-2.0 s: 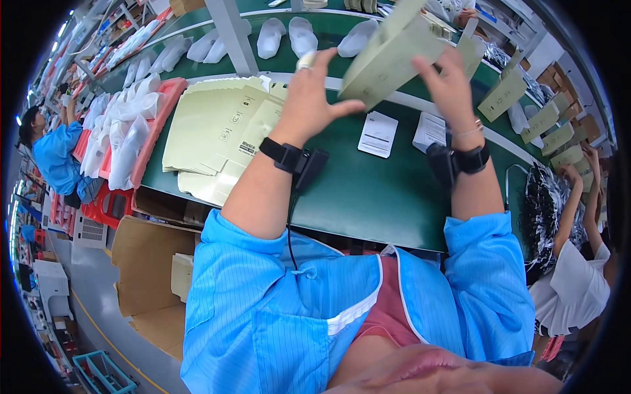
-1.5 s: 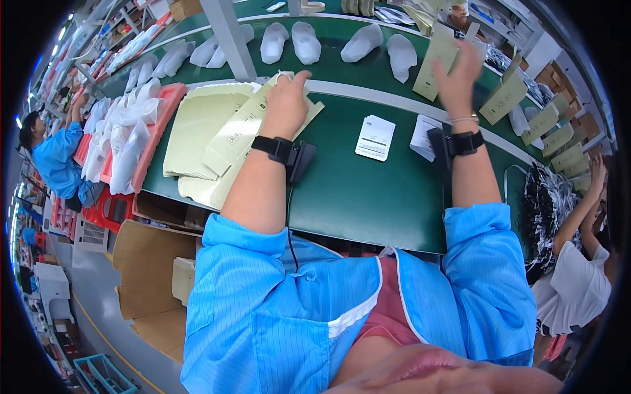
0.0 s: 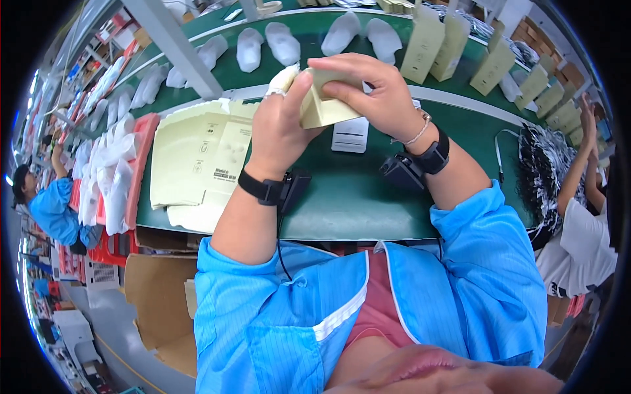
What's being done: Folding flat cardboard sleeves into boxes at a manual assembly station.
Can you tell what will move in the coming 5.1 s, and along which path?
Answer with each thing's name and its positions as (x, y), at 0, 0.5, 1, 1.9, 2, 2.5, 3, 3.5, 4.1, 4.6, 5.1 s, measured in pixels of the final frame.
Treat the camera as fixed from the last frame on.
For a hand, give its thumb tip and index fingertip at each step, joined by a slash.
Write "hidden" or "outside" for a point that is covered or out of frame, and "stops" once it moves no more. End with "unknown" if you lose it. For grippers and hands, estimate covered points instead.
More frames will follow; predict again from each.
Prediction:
pale green carton: (327, 98) (281, 78) (318, 103) (247, 60) (254, 60) (279, 76) (317, 76) (400, 34) (418, 42) stops
pale green carton: hidden hidden hidden hidden hidden hidden (228, 153) (215, 152) (276, 122) (310, 61) (325, 94)
white printed card: hidden hidden hidden (346, 134) (346, 134) (342, 131) (362, 28) hidden hidden hidden hidden
left hand: (326, 118)/(306, 70) (310, 91)/(260, 57) (327, 116)/(325, 68) (284, 84)/(241, 62) (286, 83)/(245, 62) (296, 85)/(260, 63) (324, 109)/(298, 70) (280, 117)/(252, 89) (320, 117)/(304, 68) (320, 112)/(285, 55) (320, 116)/(319, 83)
right hand: (330, 101)/(312, 70) (337, 125)/(312, 105) (393, 87)/(376, 68) (347, 119)/(345, 92) (345, 133)/(342, 107) (350, 152)/(351, 134) (385, 58)/(381, 47) (415, 36)/(419, 23) (323, 107)/(316, 92) (363, 63)/(346, 29) (374, 79)/(333, 22)

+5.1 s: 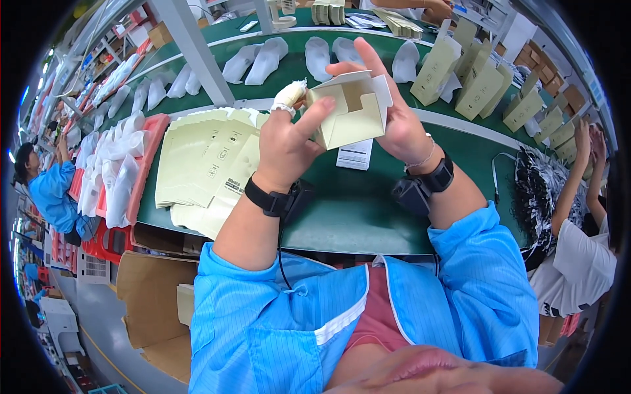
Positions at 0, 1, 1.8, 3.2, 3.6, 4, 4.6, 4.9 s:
pale green carton: (347, 110) (337, 117) (294, 93) (429, 74) (425, 79) stops
pale green carton: hidden hidden (229, 164) (230, 157) (259, 144) (318, 95) (335, 104) (328, 108)
left hand: (331, 132)/(336, 100) (331, 132)/(315, 83) (306, 93)/(266, 72) (283, 135)/(267, 104) (325, 121)/(318, 86) (327, 133)/(307, 72) (338, 124)/(349, 100) (344, 130)/(335, 89)
right hand: (388, 101)/(354, 44) (351, 114)/(336, 87) (352, 168)/(353, 151) (442, 60)/(449, 55) (348, 107)/(346, 76) (358, 104)/(348, 69) (364, 88)/(354, 46) (354, 106)/(338, 69)

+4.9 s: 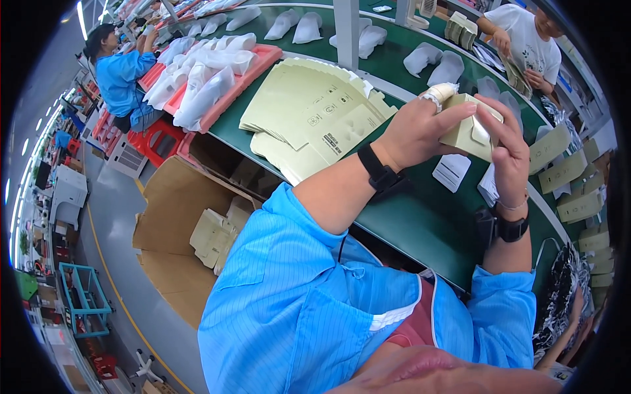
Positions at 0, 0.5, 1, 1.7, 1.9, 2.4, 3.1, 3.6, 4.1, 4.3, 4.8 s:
pale green carton: (471, 128) (482, 108) (448, 102) (460, 107) (464, 109) (497, 131) (536, 113) stops
pale green carton: hidden hidden hidden hidden (367, 130) (367, 130) (371, 121) (470, 90) (473, 132) (474, 140) (452, 103)
white printed card: (452, 171) (452, 171) (447, 166) (447, 166) (482, 117) hidden hidden hidden hidden hidden hidden
left hand: (460, 150)/(480, 116) (453, 128)/(435, 62) (439, 105)/(413, 65) unknown
right hand: (487, 138)/(487, 101) (472, 138)/(486, 103) (441, 189)/(451, 175) (442, 184)/(437, 168) (499, 137)/(502, 124) (491, 124)/(495, 116) (450, 130)/(453, 109) (508, 117)/(504, 87) (501, 125)/(492, 92) (489, 135)/(485, 105) (474, 143)/(486, 107)

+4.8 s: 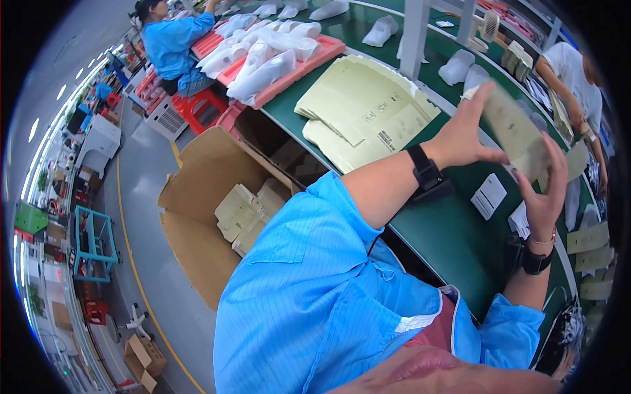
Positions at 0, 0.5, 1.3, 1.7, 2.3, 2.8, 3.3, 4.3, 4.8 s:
pale green carton: (515, 130) (494, 100) (541, 159) (550, 154) (558, 140) stops
pale green carton: hidden (385, 122) (385, 122) (382, 118) (442, 125) (508, 137) (507, 144) (524, 122) (499, 137)
left hand: (498, 155)/(492, 91) (499, 140)/(479, 94) (488, 176)/(503, 134) (442, 124)/(435, 91) (488, 167)/(516, 133) (502, 165)/(529, 156) (496, 172)/(525, 159) (498, 130)/(489, 94) (498, 130)/(478, 118)
right hand: (514, 172)/(531, 140) (483, 212)/(490, 199) (524, 169)/(537, 150) (556, 155)/(568, 148) (505, 158)/(506, 140) (543, 162)/(544, 134) (534, 161)/(538, 131) (517, 172)/(546, 151) (501, 176)/(501, 158)

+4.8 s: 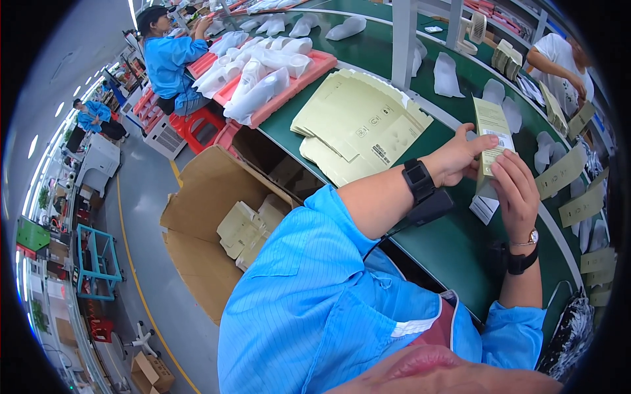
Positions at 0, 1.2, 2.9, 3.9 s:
pale green carton: (493, 143) (476, 116) (555, 161) (555, 161)
white printed card: (484, 207) (540, 155) hidden hidden
product in white sleeve: (258, 95) (258, 95) (256, 73) (218, 61)
left hand: (492, 136)/(471, 125) (480, 134)/(459, 95) (258, 88)/(250, 79) (228, 59)/(223, 63)
right hand: (496, 182)/(495, 164) (545, 173)/(546, 164) (425, 225)/(412, 219) (419, 211)/(409, 191)

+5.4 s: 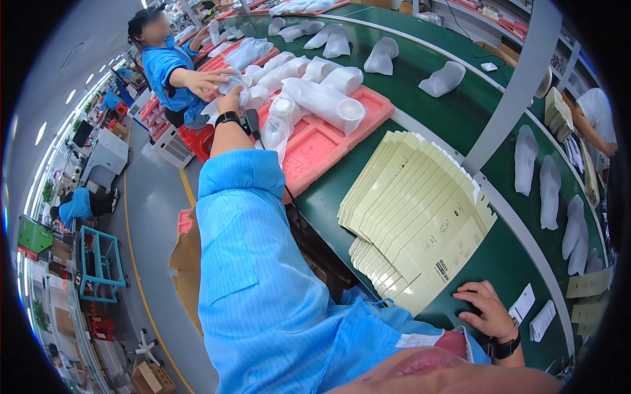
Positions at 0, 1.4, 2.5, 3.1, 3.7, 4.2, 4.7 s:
pale green carton: (440, 246) (434, 233) (569, 290) (556, 292) (550, 293) (548, 264) (531, 231)
left hand: (243, 84)/(231, 88) (437, 246)/(437, 207) (544, 302)/(572, 273) (533, 297)/(562, 290) (532, 296)/(567, 287) (548, 264)/(537, 206) (539, 250)/(529, 198)
right hand: (460, 318)/(457, 298) (469, 271)/(474, 236) (577, 316)/(598, 274) (568, 306)/(586, 271) (558, 302)/(572, 279) (542, 311)/(561, 300) (509, 311)/(516, 301)

